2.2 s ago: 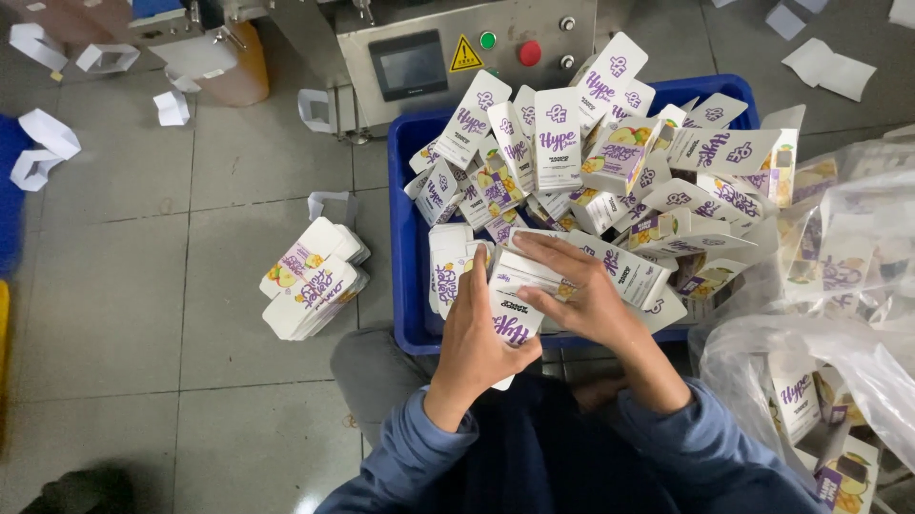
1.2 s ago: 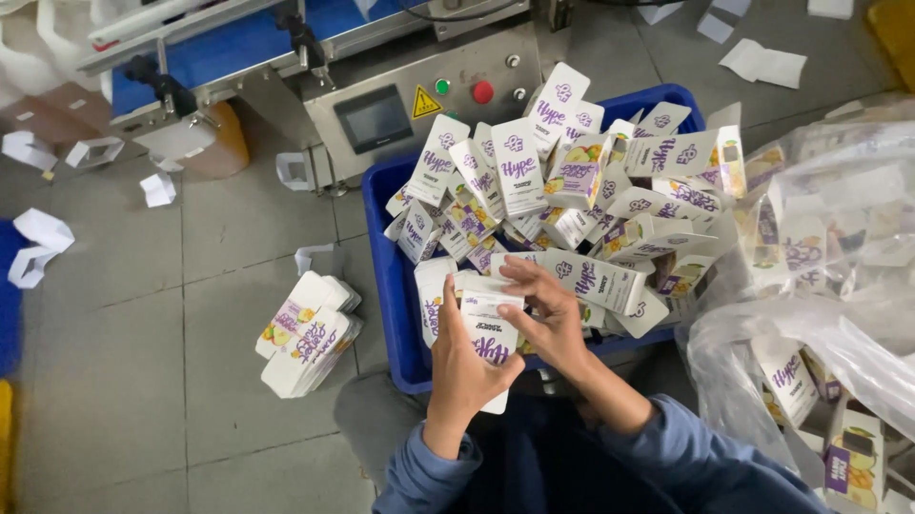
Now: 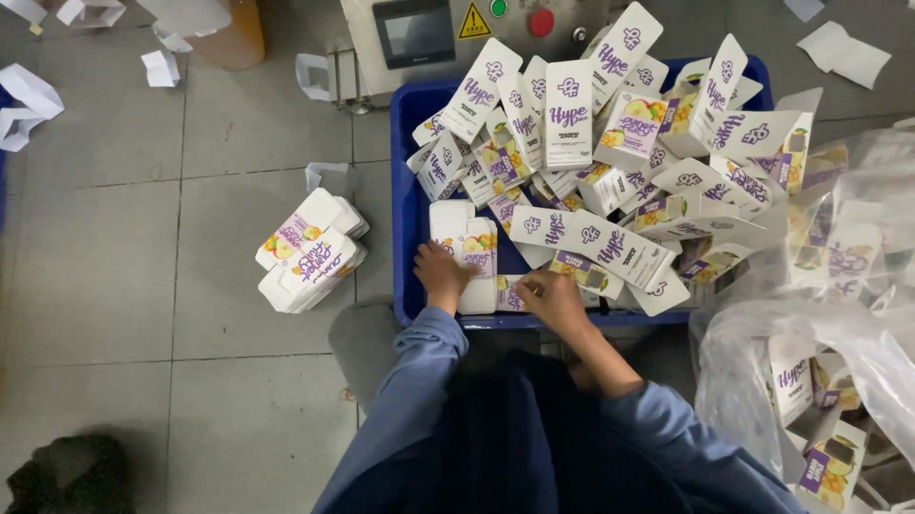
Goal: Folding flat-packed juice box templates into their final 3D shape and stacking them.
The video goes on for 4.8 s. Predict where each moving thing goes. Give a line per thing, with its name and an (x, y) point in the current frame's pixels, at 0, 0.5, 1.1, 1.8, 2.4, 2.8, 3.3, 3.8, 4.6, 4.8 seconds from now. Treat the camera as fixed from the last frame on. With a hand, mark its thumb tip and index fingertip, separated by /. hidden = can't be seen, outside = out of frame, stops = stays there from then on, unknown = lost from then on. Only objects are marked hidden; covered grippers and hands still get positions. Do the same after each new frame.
white Hype juice carton: (465, 253) (480, 248) (483, 262) (499, 242) (515, 239) (523, 279) (535, 278) (537, 303) (524, 296) (528, 288)
left hand: (480, 268)/(433, 245) (488, 257)/(472, 242) (473, 248)/(505, 228) (484, 241)/(489, 225) (559, 283)/(498, 215) (530, 276)/(508, 211) (525, 266)/(522, 235) (526, 280)/(527, 268) (509, 273)/(509, 265) (519, 275)/(491, 229)
right hand: (516, 287)/(518, 287) (515, 264)/(519, 246) (546, 257)/(551, 246) (553, 259)/(533, 239) (509, 279)/(541, 221) (532, 280)/(554, 217) (556, 269)/(557, 236) (556, 264)/(559, 271) (560, 281)/(568, 186) (546, 264)/(561, 202)

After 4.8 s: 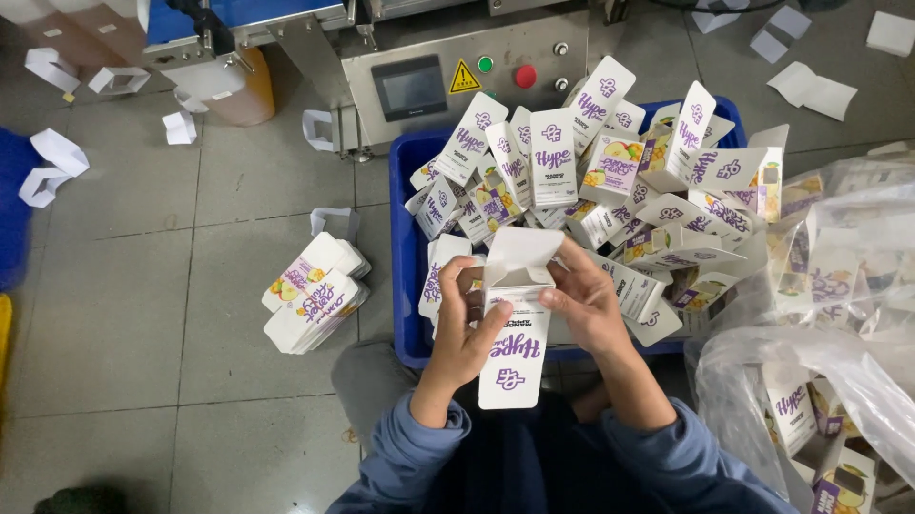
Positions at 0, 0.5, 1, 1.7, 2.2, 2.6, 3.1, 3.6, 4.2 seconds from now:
white Hype juice carton: (516, 317) (514, 297) (513, 307) (511, 311) (501, 310) (606, 251) (648, 212) (640, 224) (640, 224)
white Hype juice carton: (445, 277) (445, 277) (445, 277) (445, 277) (445, 277) (445, 277) (458, 284) (457, 280) (467, 301)
left hand: (508, 305)/(480, 264) (534, 332)/(493, 254) (532, 341)/(494, 264) (535, 339)/(494, 258) (522, 339)/(483, 264) (459, 321)/(438, 290) (471, 306)/(430, 274) (455, 282)/(443, 272) (457, 327)/(479, 281)
right hand: (535, 295)/(546, 236) (533, 290)/(534, 281) (527, 279)/(519, 261) (522, 286)/(513, 260) (524, 301)/(529, 249) (626, 279)/(646, 244) (634, 257)/(648, 243) (540, 305)/(539, 282) (494, 312)/(511, 307)

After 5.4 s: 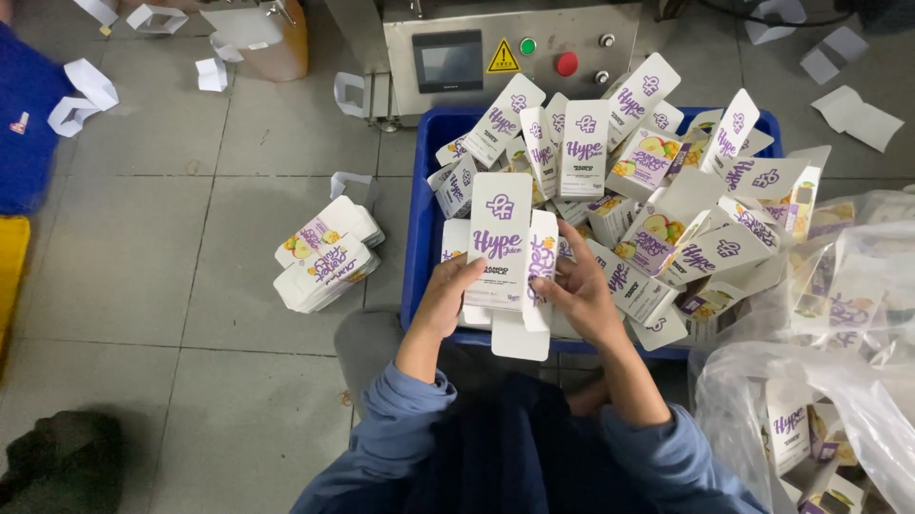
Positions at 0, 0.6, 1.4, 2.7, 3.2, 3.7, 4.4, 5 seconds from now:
white Hype juice carton: (510, 261) (538, 236) (547, 305) (546, 300) (544, 301) (544, 298) (529, 295) (538, 299)
left hand: (488, 257)/(502, 255) (517, 309)/(511, 237) (530, 305)/(527, 258) (543, 339)/(532, 259) (541, 340)/(528, 256) (542, 343)/(529, 251) (539, 333)/(507, 243) (538, 341)/(522, 249)
right hand: (531, 283)/(561, 220) (528, 271)/(572, 230) (565, 318)/(573, 268) (554, 291)/(558, 265) (557, 283)/(545, 255) (559, 275)/(546, 253) (540, 287)/(537, 245) (557, 278)/(548, 260)

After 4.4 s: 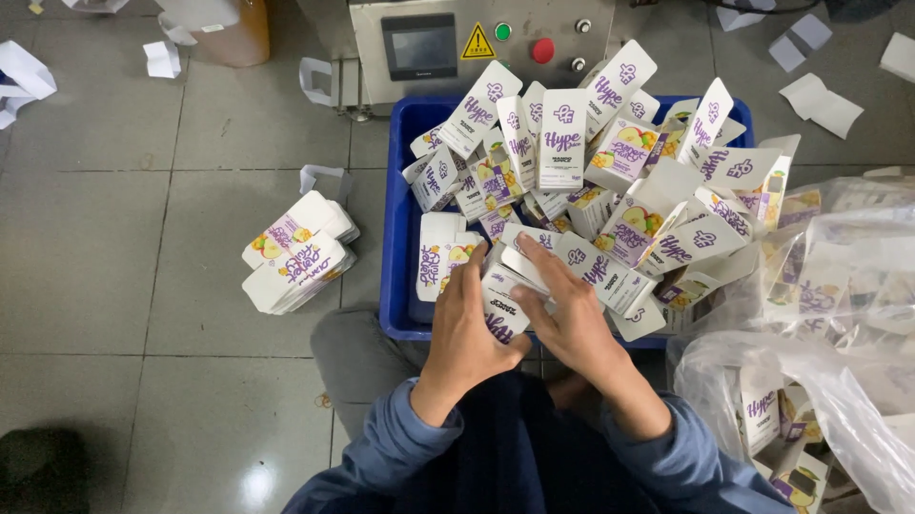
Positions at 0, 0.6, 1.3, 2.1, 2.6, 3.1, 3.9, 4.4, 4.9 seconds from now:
white Hype juice carton: (509, 297) (518, 300) (515, 297) (502, 295) (509, 340) (500, 354) (732, 190) stops
white Hype juice carton: (448, 258) (448, 258) (448, 258) (448, 258) (448, 258) (448, 258) (449, 265) (449, 266) (465, 267)
left hand: (520, 334)/(484, 241) (518, 341)/(501, 248) (520, 339)/(490, 241) (521, 319)/(476, 235) (499, 295)/(491, 265) (483, 304)/(477, 296) (450, 274)/(424, 246) (451, 285)/(410, 248) (462, 277)/(466, 255)
right hand: (520, 286)/(515, 243) (537, 276)/(527, 257) (533, 272)/(518, 249) (519, 283)/(523, 258) (522, 295)/(519, 275) (504, 310)/(512, 272) (697, 225)/(743, 186) (540, 275)/(543, 255) (489, 275)/(483, 265)

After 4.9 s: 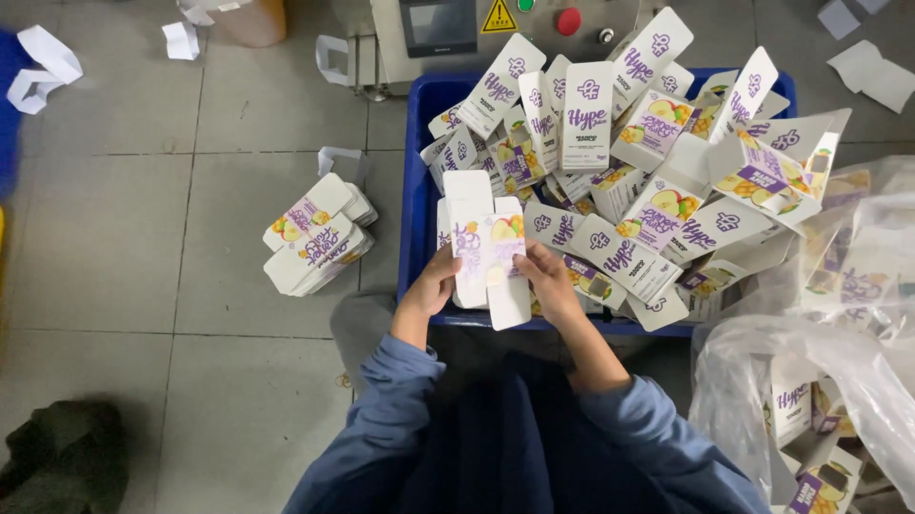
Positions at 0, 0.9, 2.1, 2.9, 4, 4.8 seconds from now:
white Hype juice carton: (486, 250) (514, 248) (563, 276) (537, 298) (544, 280) (550, 287)
left hand: (483, 261)/(487, 238) (501, 248)/(502, 228) (572, 300)/(525, 220) (539, 284)/(514, 236) (564, 315)/(492, 210) (559, 331)/(490, 207)
right hand: (510, 258)/(504, 248) (576, 273)/(546, 240) (584, 274)/(627, 215) (565, 278)/(604, 239) (554, 254)/(546, 232) (539, 279)/(539, 235)

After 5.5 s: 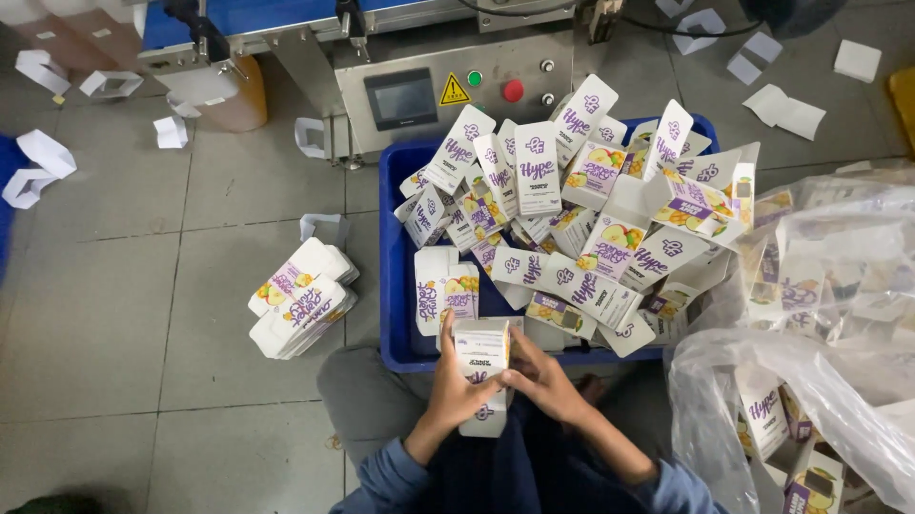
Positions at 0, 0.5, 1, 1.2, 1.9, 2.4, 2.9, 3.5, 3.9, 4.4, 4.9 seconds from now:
white Hype juice carton: (482, 364) (522, 250) (530, 251) (509, 255) (492, 263) hidden hidden hidden hidden hidden hidden
white Hype juice carton: (446, 290) (445, 296) (448, 297) (448, 298) (438, 294) (446, 290) (469, 289) (510, 273) (488, 302) (502, 314) (505, 344)
left hand: (503, 373)/(450, 310) (442, 309)/(410, 286) (446, 313)/(415, 291) (438, 316)/(416, 295) (441, 311)/(425, 295) (477, 287)/(462, 286) (463, 285)/(464, 278) (520, 318)/(475, 263) (501, 313)/(493, 280) (502, 328)/(468, 263) (499, 330)/(495, 321)
right hand: (502, 377)/(508, 320) (525, 284)/(530, 233) (531, 275)/(522, 248) (499, 281)/(493, 260) (461, 299)/(457, 295) (506, 292)/(504, 307) (525, 298)/(521, 260) (500, 298)/(537, 258) (516, 315)/(545, 255) (517, 325)/(529, 258) (518, 322)/(529, 328)

